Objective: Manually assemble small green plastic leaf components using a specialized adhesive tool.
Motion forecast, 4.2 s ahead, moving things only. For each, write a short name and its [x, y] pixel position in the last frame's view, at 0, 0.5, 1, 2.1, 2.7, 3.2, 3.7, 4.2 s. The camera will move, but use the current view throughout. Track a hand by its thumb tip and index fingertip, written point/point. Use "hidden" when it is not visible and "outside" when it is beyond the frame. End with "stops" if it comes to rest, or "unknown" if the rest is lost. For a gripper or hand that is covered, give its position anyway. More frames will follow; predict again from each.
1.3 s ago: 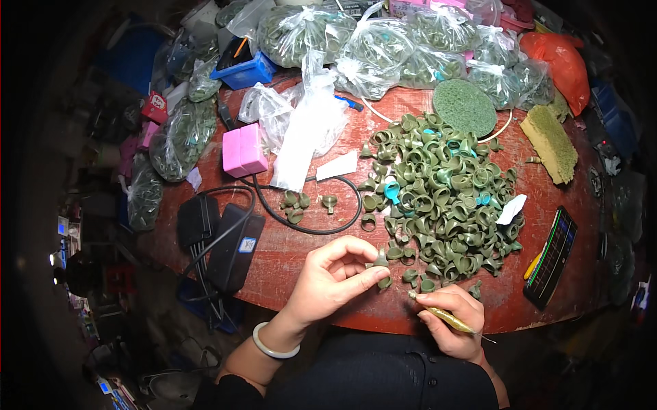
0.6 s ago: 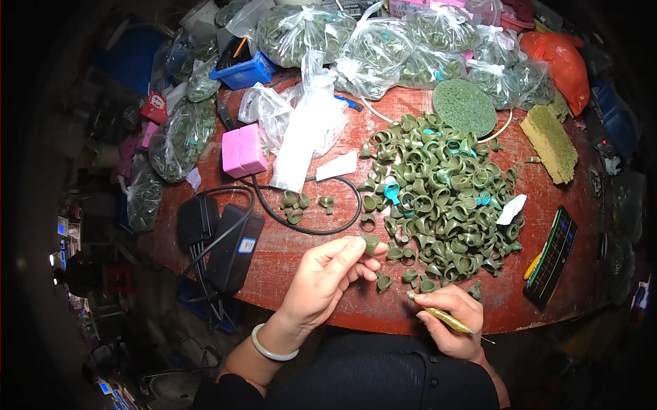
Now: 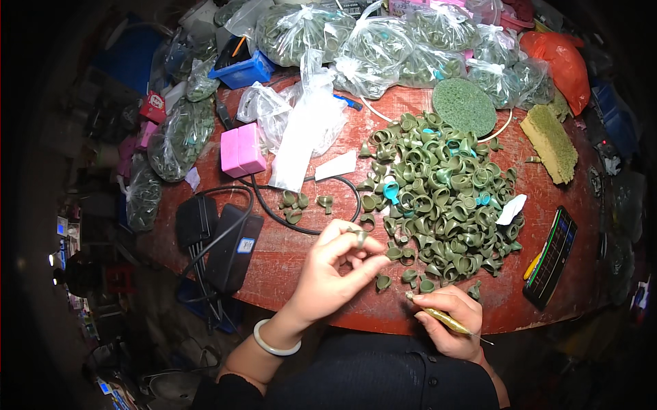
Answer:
green plastic ring piece: [358, 237] [378, 257] [378, 264] hidden hidden hidden hidden hidden
left hand: [377, 259]/[380, 252] [381, 270]/[383, 267] [375, 269]/[379, 268] [384, 224]/[383, 186] [363, 218]/[360, 189] [372, 251]/[375, 221] [327, 246]/[326, 212] [385, 234]/[393, 216]
right hand: [416, 314]/[418, 298] [416, 318]/[421, 300] [420, 313]/[426, 295] [426, 305]/[429, 287] [421, 308]/[424, 289] [418, 312]/[421, 293] stops

